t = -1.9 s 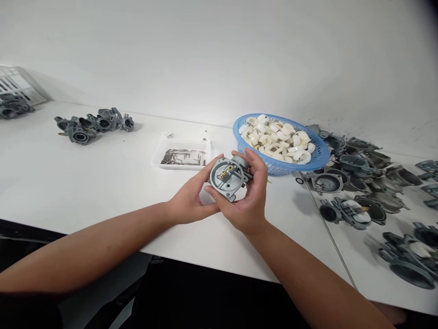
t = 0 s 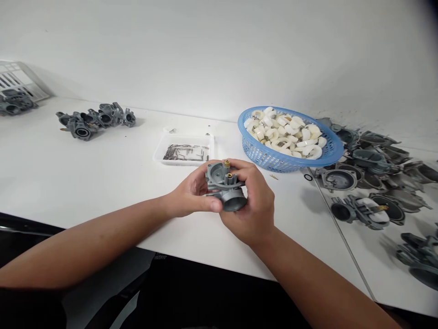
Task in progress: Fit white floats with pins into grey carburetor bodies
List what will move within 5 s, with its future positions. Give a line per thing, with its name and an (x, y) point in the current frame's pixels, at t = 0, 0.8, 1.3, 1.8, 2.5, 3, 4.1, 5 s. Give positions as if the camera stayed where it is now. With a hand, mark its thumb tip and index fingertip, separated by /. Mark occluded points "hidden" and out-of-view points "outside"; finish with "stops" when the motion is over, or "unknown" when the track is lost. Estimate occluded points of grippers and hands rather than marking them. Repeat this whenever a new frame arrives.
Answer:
grey carburetor body: (226, 186) (209, 167) (222, 177) (226, 176) (228, 174) (225, 172) (221, 169) (228, 172)
white plastic float: hidden hidden hidden hidden hidden hidden (228, 181) (221, 157)
left hand: (222, 204)/(230, 174) (219, 188)/(210, 154) (225, 199)/(224, 172) (224, 188)/(223, 167) (227, 186)/(220, 157) (228, 188)/(221, 160) (222, 177)/(227, 175) (226, 151)/(231, 150)
right hand: (218, 188)/(225, 181) (211, 193)/(240, 148) (215, 202)/(218, 158) (219, 192)/(224, 156) (244, 163)/(248, 136) (275, 152)/(279, 151) (230, 188)/(223, 181) (222, 186)/(241, 153)

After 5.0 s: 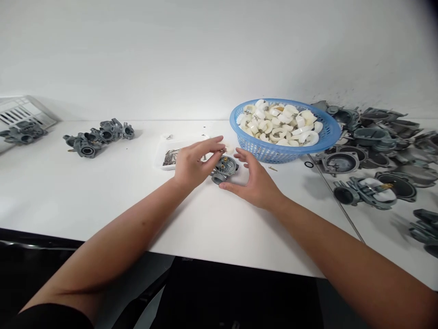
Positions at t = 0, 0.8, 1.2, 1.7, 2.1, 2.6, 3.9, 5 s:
white plastic float: (214, 156) (228, 160) (226, 162) (225, 161) (224, 162) (225, 163) stops
left hand: (218, 150)/(223, 148) (227, 170)/(230, 164) (227, 173)/(225, 151) (225, 170)/(221, 156) (225, 169)/(220, 158) (226, 170)/(220, 157) (224, 179)/(223, 159) (225, 178)/(227, 160)
right hand: (219, 184)/(234, 149) (224, 183)/(227, 161) (224, 184)/(227, 160) (224, 184)/(227, 161) (224, 186)/(227, 162) (224, 186)/(227, 161) (223, 192)/(235, 155) (224, 192)/(230, 156)

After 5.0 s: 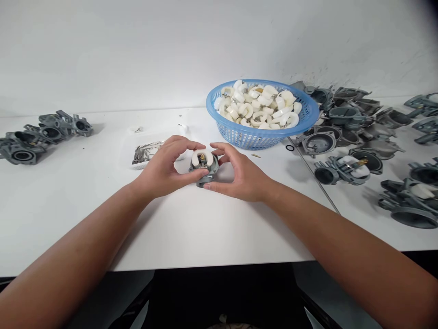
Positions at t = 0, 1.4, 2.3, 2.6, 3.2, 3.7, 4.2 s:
left hand: (205, 172)/(205, 151) (210, 173)/(207, 154) (212, 181)/(213, 156) stops
right hand: (204, 189)/(209, 147) (208, 190)/(206, 152) (209, 193)/(205, 153) (212, 192)/(207, 157) (213, 192)/(205, 160) (213, 193)/(205, 165) (212, 193)/(205, 165)

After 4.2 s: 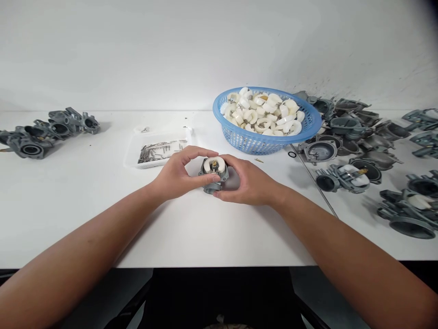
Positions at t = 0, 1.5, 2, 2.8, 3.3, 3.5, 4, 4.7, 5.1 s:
white tray of metal pins: (159, 149) (159, 149) (159, 149) (159, 149) (159, 149) (159, 149) (159, 149) (168, 145) (161, 151)
left hand: (219, 179)/(218, 156) (219, 186)/(221, 169) (217, 189)/(220, 164) (221, 186)/(223, 164) (219, 184)/(216, 157) (218, 184)/(216, 158) (218, 187)/(215, 156) (159, 157)/(162, 153) (149, 167)/(155, 164)
right hand: (217, 193)/(211, 166) (219, 202)/(211, 173) (220, 204)/(208, 169) (217, 201)/(211, 168) (214, 198)/(211, 142) (212, 196)/(206, 143) (214, 192)/(207, 145) (212, 195)/(212, 150) (211, 197)/(212, 151)

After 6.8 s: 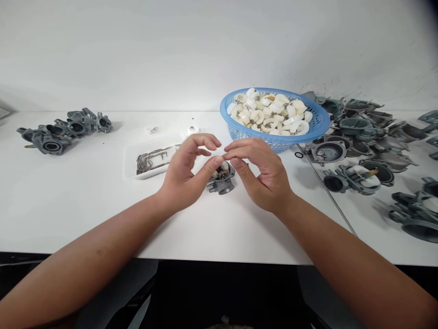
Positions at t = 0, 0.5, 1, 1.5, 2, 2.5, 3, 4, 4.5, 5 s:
thin metal float pin: (223, 157) (240, 145) (226, 155) (231, 159) (228, 162) (232, 171) (232, 171) (231, 173) stops
left hand: (222, 159)/(216, 154) (230, 179)/(220, 160) (229, 177)/(223, 165) (231, 179)/(224, 160) (229, 179)/(226, 158) (229, 179)/(223, 164) (229, 180)/(224, 164) (227, 181)/(222, 154) (227, 181)/(222, 157) (227, 182)/(222, 159)
right hand: (233, 160)/(223, 165) (245, 150)/(238, 154) (235, 161)/(226, 161) (234, 161)/(231, 156) (236, 163)/(228, 167) (237, 174)/(232, 169) (235, 172)/(232, 167) (234, 175)/(233, 159) (233, 174)/(233, 162) (233, 174)/(233, 168)

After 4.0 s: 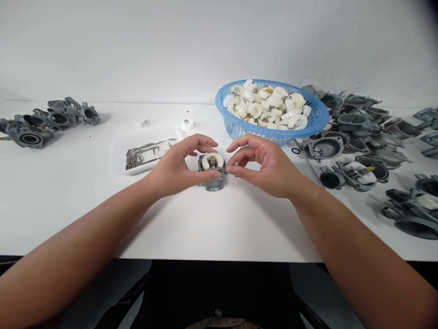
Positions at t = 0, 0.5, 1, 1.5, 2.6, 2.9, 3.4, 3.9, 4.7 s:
thin metal float pin: (225, 169) (224, 170) (223, 170) (222, 169) (220, 172) (219, 171) (216, 171) stops
left hand: (221, 177)/(216, 149) (222, 178)/(216, 152) (221, 178)/(216, 154) (220, 176)/(218, 159) (213, 177)/(216, 146) (213, 176)/(217, 149) (215, 176)/(218, 153) (210, 183)/(218, 153) (214, 180)/(218, 154)
right hand: (229, 171)/(227, 154) (227, 170)/(228, 157) (227, 170)/(228, 164) (230, 169)/(224, 162) (227, 173)/(223, 166) (228, 172)/(222, 167) (226, 169)/(223, 170) (228, 172)/(220, 175) (225, 168)/(220, 175)

